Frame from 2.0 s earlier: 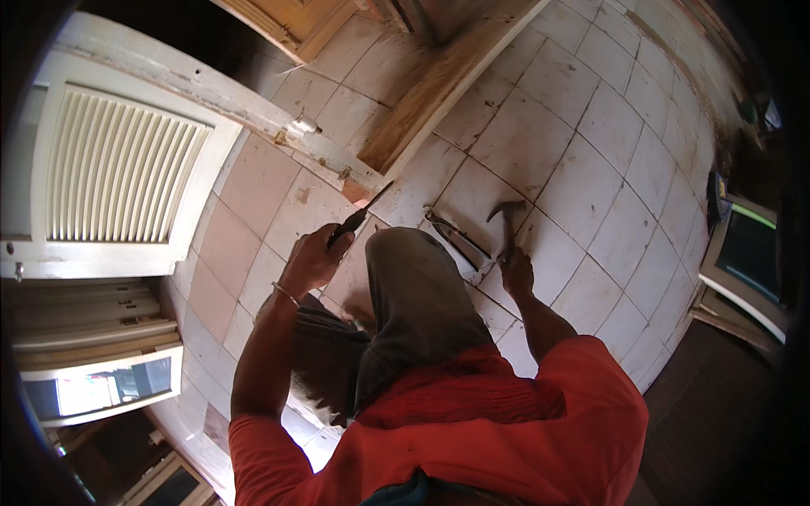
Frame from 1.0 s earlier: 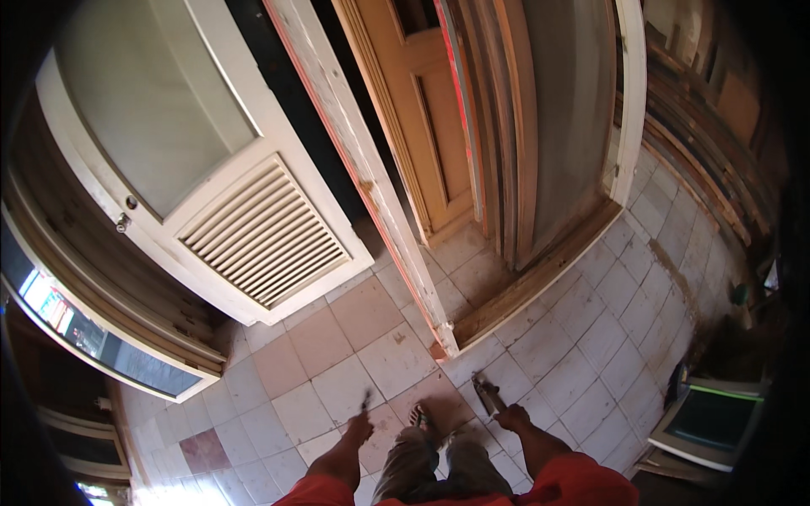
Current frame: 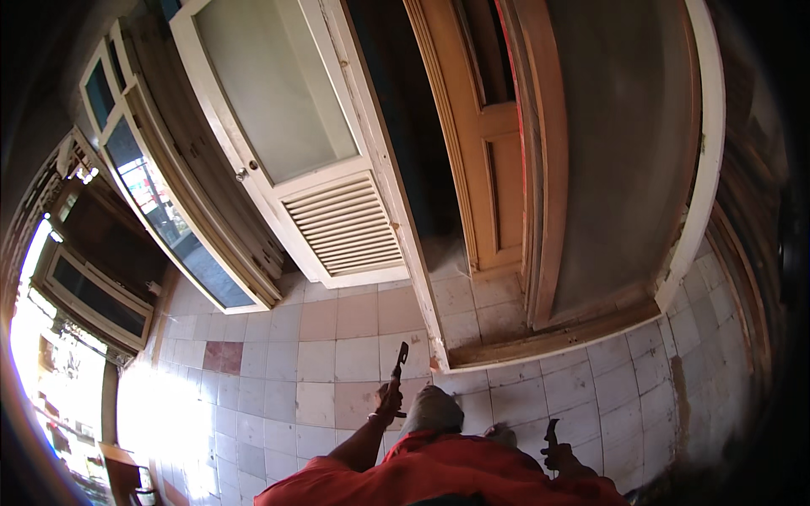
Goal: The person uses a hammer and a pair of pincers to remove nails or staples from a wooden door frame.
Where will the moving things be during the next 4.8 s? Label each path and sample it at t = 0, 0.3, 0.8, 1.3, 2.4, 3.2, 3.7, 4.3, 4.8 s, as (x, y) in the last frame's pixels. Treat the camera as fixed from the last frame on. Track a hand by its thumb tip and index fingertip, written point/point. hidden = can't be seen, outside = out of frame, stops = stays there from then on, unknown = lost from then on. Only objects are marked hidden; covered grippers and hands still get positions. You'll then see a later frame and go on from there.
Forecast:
claw hammer with wooden handle: (552, 439) (552, 396) (530, 303) (466, 187) (395, 78) (381, 58) (391, 50) (394, 52) (388, 45)
small cleaver-like knife with a hole in the blade: (397, 371) (390, 353) (404, 295) (393, 242) (358, 90) (351, 72) (346, 70) (361, 57) (353, 47)
left hand: (397, 377)/(400, 387) (396, 365)/(401, 372) (413, 310)/(410, 312) (408, 265)/(397, 260) (378, 104)/(377, 109) (369, 87)/(371, 90) (369, 85)/(367, 85) (378, 79)/(378, 79) (372, 61)/(374, 69)
right hand: (540, 452)/(548, 436) (543, 411)/(547, 397) (525, 327)/(529, 328) (468, 209)/(473, 217) (405, 95)/(395, 99) (400, 67)/(395, 75) (403, 65)/(397, 75) (410, 71)/(402, 67) (410, 57)/(397, 64)

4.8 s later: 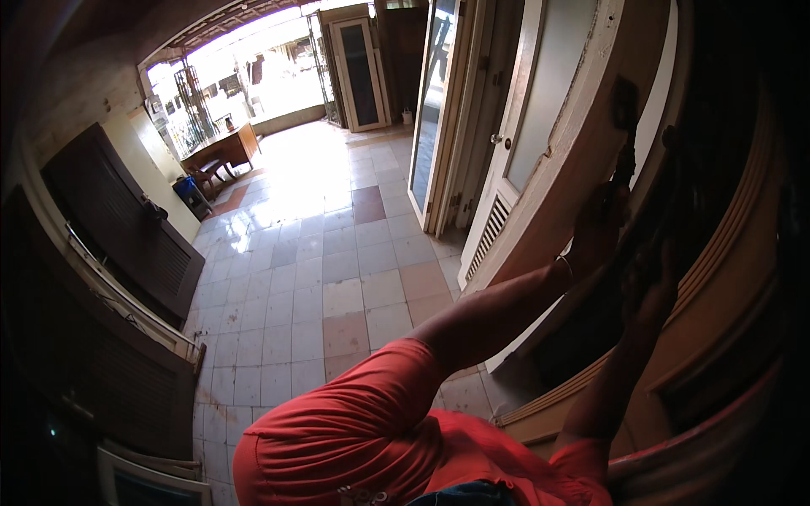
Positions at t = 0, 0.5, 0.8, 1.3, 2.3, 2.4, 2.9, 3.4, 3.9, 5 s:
claw hammer with wooden handle: (667, 196) (667, 173) (663, 172) (695, 197) (706, 202) (705, 201) (658, 170) (697, 184) (677, 231) (409, 265)
left hand: (626, 191)/(624, 202) (626, 188)/(625, 207) (632, 204)/(627, 194) (631, 191)/(625, 211) (617, 183)/(621, 208) (618, 183)/(621, 208) (613, 205)/(606, 190) (620, 212)/(619, 183) (600, 279)/(598, 271) (405, 301)/(417, 276)
right hand: (668, 247)/(650, 232) (670, 224)/(657, 218) (670, 226)/(661, 225) (684, 227)/(672, 220) (690, 227)/(669, 222) (690, 226)/(669, 216) (663, 214)/(649, 206) (690, 228)/(682, 213) (651, 290)/(639, 259) (415, 317)/(430, 301)

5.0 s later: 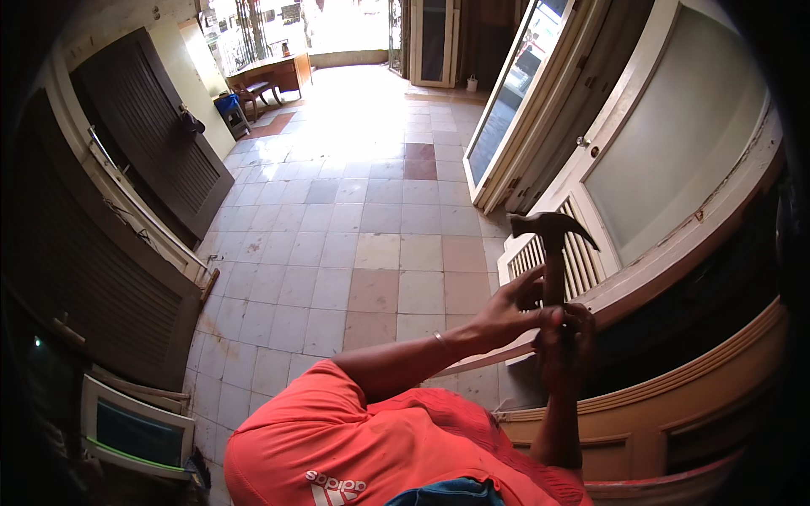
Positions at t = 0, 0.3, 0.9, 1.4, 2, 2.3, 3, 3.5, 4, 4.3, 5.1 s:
claw hammer with wooden handle: (554, 268) (538, 245) (581, 277) (569, 271) (574, 274) (565, 271) (559, 276) (554, 313) (513, 313) (502, 310) (684, 349)
small cleaver-like knife with a hole in the blade: hidden hidden (729, 234) (728, 225) (745, 240) (720, 265) (719, 257) (564, 287) (496, 290) (461, 292) (596, 330)
left hand: (555, 310)/(557, 281) (557, 258)/(551, 256) (603, 312)/(589, 278) (595, 309)/(579, 291) (596, 308)/(582, 290) (588, 306)/(574, 287) (583, 299)/(574, 289) (564, 321)/(576, 308) (506, 314)/(516, 307) (480, 309)/(477, 287) (570, 360)/(579, 336)
right hand: (550, 325)/(563, 310) (686, 313)/(699, 304) (717, 250)/(718, 238) (714, 237)/(704, 240) (736, 254)/(740, 241) (702, 279)/(709, 263) (701, 273)/(708, 259) (555, 351)/(580, 313) (492, 351)/(513, 315) (485, 345)/(503, 310) (658, 349)/(654, 343)

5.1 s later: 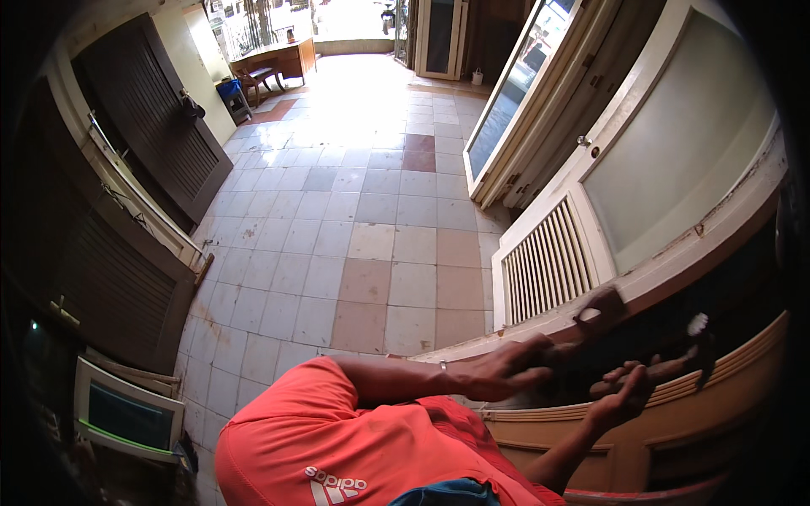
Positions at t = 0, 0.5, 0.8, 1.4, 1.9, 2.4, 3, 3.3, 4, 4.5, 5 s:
claw hammer with wooden handle: (671, 368) (710, 370) (715, 357) (744, 327) (733, 295) (745, 314) (744, 295) (754, 327) (750, 306) (662, 329) (583, 252)
small cleaver-like knife with a hole in the blade: (576, 342) (693, 292) (708, 267) (710, 251) (706, 246) (710, 249) (707, 246) (709, 250) (707, 246) (728, 268) (706, 274)
left hand: (545, 372)/(557, 347) (674, 334)/(674, 315) (695, 306)/(690, 297) (700, 291)/(696, 282) (696, 283)/(692, 289) (703, 286)/(700, 287) (696, 285)/(691, 292) (699, 288)/(693, 296) (688, 289)/(683, 290) (659, 370)/(664, 331) (597, 294)/(571, 268)
right hand: (643, 367)/(639, 359) (687, 373)/(681, 371) (691, 364)/(690, 360) (729, 324)/(721, 316) (718, 324)/(710, 316) (724, 325)/(717, 316) (738, 328)/(728, 320) (743, 327)/(742, 313) (739, 325)/(736, 312) (636, 362)/(643, 354) (684, 306)/(677, 295)

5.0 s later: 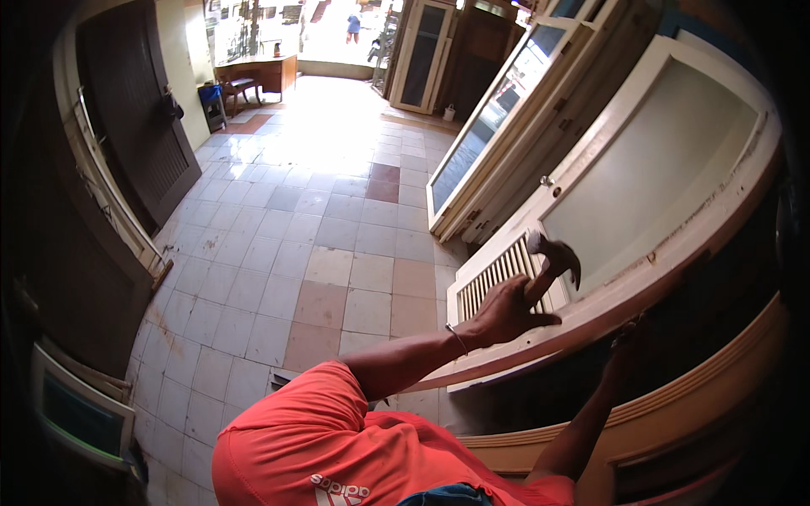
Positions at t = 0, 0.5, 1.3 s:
claw hammer with wooden handle: (542, 281) (543, 308) (443, 303)
small cleaver-like knife with a hole in the blade: (661, 301) (671, 310) (652, 374)
left hand: (554, 319)/(530, 296) (549, 343)/(534, 317) (462, 318)/(461, 313)
right hand: (640, 332)/(633, 323) (654, 326)/(634, 325) (617, 382)/(611, 376)

